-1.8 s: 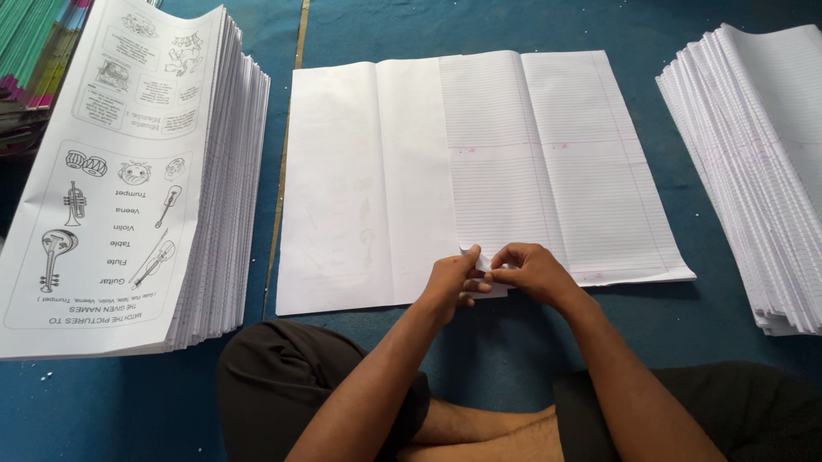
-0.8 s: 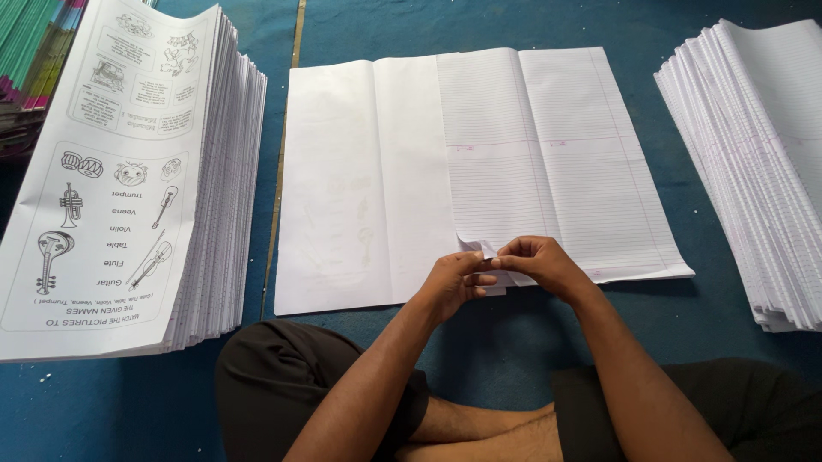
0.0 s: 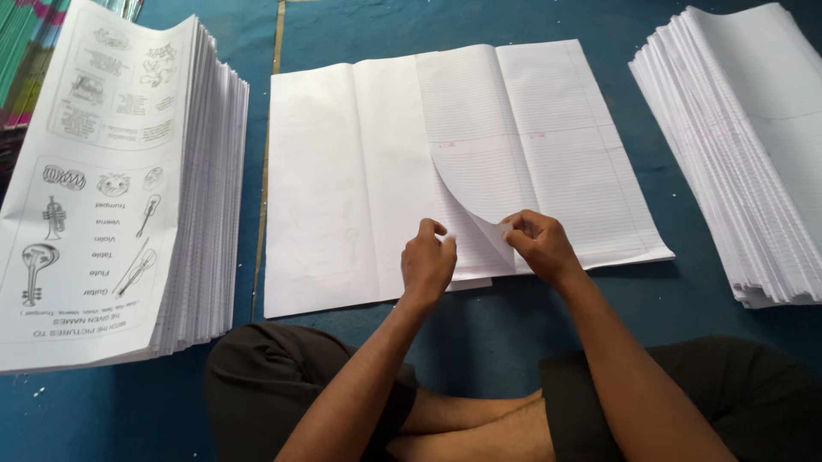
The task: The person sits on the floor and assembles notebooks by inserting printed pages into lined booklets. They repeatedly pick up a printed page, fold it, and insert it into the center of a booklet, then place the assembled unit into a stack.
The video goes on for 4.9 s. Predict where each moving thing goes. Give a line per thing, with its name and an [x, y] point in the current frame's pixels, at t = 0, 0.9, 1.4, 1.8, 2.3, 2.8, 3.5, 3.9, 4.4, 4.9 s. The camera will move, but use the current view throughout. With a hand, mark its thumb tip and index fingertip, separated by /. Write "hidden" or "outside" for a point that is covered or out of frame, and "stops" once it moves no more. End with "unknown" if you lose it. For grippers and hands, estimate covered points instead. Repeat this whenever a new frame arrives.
folded lined booklet: [774, 122] [774, 122] [816, 120] [811, 120] [797, 129] [777, 114] [620, 109] [589, 129] [586, 138] [586, 144]
large lined sheets: [527, 154] [525, 159] [524, 157] [524, 158] [522, 157] [521, 157] [506, 160] [490, 157] stops
left hand: [453, 236]/[441, 234] [460, 228]/[454, 245] stops
right hand: [508, 233]/[502, 233] [702, 173]/[745, 149] [768, 184]/[786, 183] [749, 176]/[766, 188] [732, 200]/[774, 177] [736, 167]/[763, 150] [645, 112]/[655, 95] [611, 150]/[614, 137] [610, 162]/[617, 149] [614, 168]/[619, 157]

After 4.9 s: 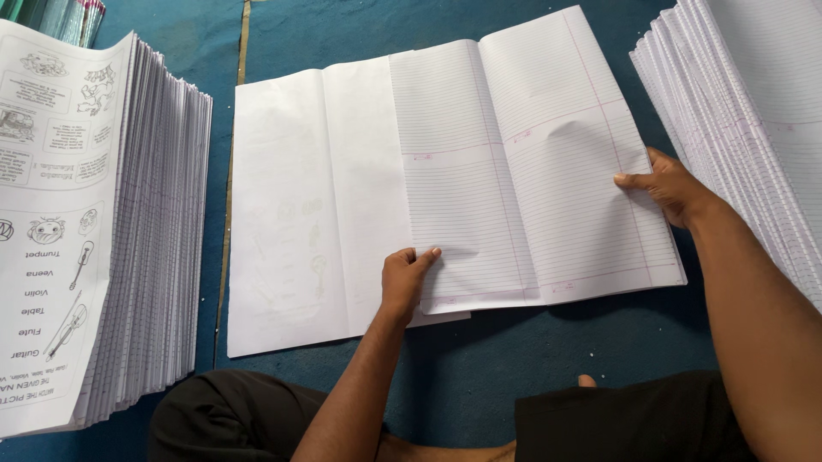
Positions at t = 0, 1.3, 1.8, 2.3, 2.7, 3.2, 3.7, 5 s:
large lined sheets: [469, 171] [470, 167] [469, 166] [468, 163] [517, 162] [570, 173] [567, 163] [572, 162]
left hand: [436, 251]/[434, 266] [436, 249]/[436, 263] [436, 250]/[437, 262] [443, 243]/[448, 247] [519, 215]/[562, 223] [535, 254]/[553, 240] [527, 268]/[530, 250] [557, 269]/[555, 276]
right hand: [613, 178]/[620, 162] [608, 184]/[619, 166] [611, 186]/[619, 169] [611, 175]/[635, 158] [581, 155]/[585, 167] [654, 188]/[658, 190] [621, 210]/[633, 210] [620, 205]/[657, 195]

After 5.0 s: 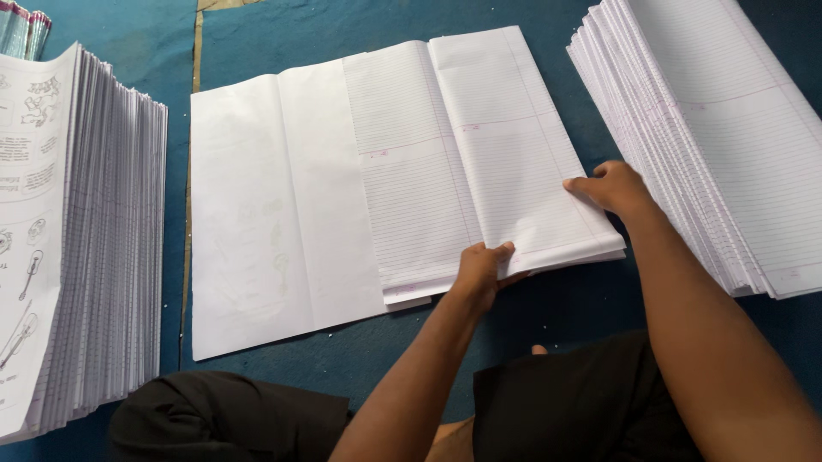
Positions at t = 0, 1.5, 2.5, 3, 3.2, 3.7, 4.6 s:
large lined sheets: [520, 148] [374, 175] [370, 176] [369, 176] stops
printed picture sheet: [292, 195] [280, 202] [281, 198] [278, 199] [276, 199] [269, 201] [270, 199]
left hand: [511, 244]/[511, 253] [245, 284]/[239, 289] [234, 285]/[227, 291] [242, 286]/[232, 290] [249, 282]/[235, 290] [256, 276]/[232, 289] [231, 239]/[262, 265]
right hand: [567, 186]/[599, 176] [411, 223]/[411, 206] [409, 229]/[412, 215] [408, 230]/[413, 215] [408, 230]/[412, 215] [408, 223]/[412, 208] [402, 223]/[409, 211]

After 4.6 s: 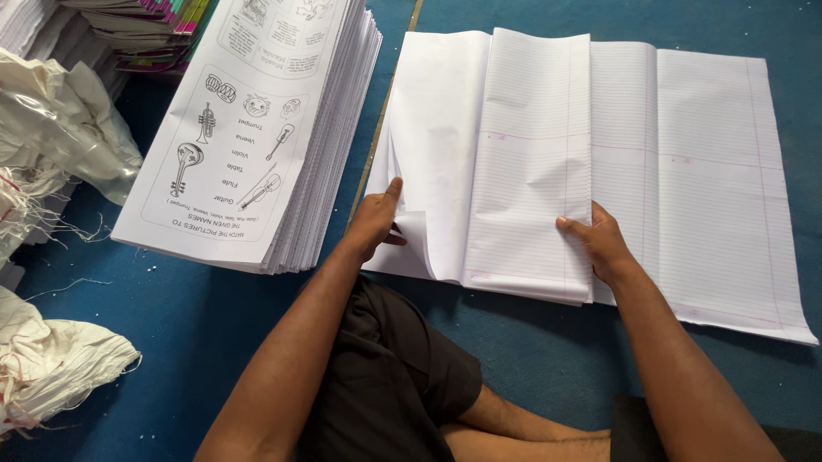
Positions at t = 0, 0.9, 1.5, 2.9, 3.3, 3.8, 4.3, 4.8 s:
printed picture sheet: [441, 151] [437, 152] [454, 145] [535, 162] [540, 163] [538, 163] [498, 149] [481, 151]
left hand: [398, 178]/[408, 211] [391, 207]/[382, 217] [444, 195]/[445, 197] [465, 210]/[461, 206] [484, 196]/[491, 213] [491, 194]/[490, 201] [446, 164]/[454, 171] [428, 173]/[449, 180]
right hand: [558, 220]/[564, 210] [560, 220]/[565, 208] [558, 218]/[564, 204] [560, 227]/[562, 218] [563, 225]/[564, 217] [574, 207]/[565, 214] [573, 199]/[552, 221] [552, 200]/[527, 209]

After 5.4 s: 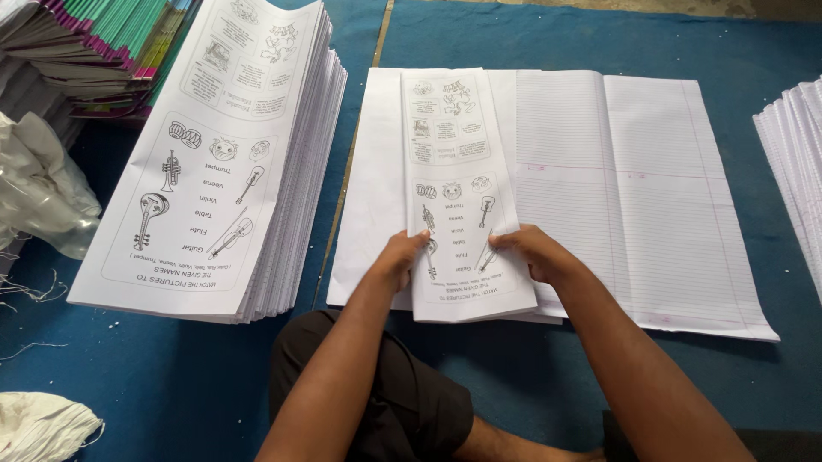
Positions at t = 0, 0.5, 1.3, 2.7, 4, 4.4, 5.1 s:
printed picture sheet: [460, 190] [472, 163] [500, 116] [500, 98] [243, 156] stops
left hand: [428, 231]/[429, 235] [411, 185]/[436, 188] [435, 105]/[452, 111] [436, 184]/[441, 189] [172, 188]/[169, 186] [186, 196]/[148, 162] [179, 194]/[178, 184]
right hand: [492, 239]/[493, 237] [510, 233]/[510, 210] [537, 144]/[544, 120] [525, 184]/[523, 172] [270, 205]/[293, 178] [277, 220]/[308, 198] [272, 214]/[323, 190]

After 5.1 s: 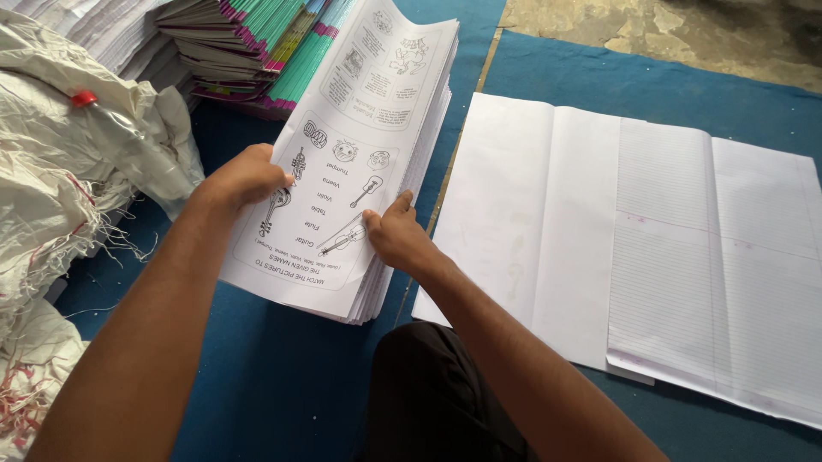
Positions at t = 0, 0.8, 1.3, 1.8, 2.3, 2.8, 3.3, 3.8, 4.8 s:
left hand: [292, 178]/[288, 168] [292, 177]/[282, 162] [286, 179]/[268, 159] [282, 185]/[269, 156] [296, 170]/[278, 164] [296, 175]/[278, 168] [292, 177]/[282, 169] [294, 180]/[278, 169] [304, 163]/[260, 124]
right hand: [368, 211]/[414, 196] [375, 203]/[410, 195] [428, 196]/[444, 195] [382, 199]/[422, 171] [382, 198]/[426, 170] [378, 197]/[422, 169] [376, 201]/[420, 172] [410, 191]/[434, 164] [610, 308]/[629, 294]

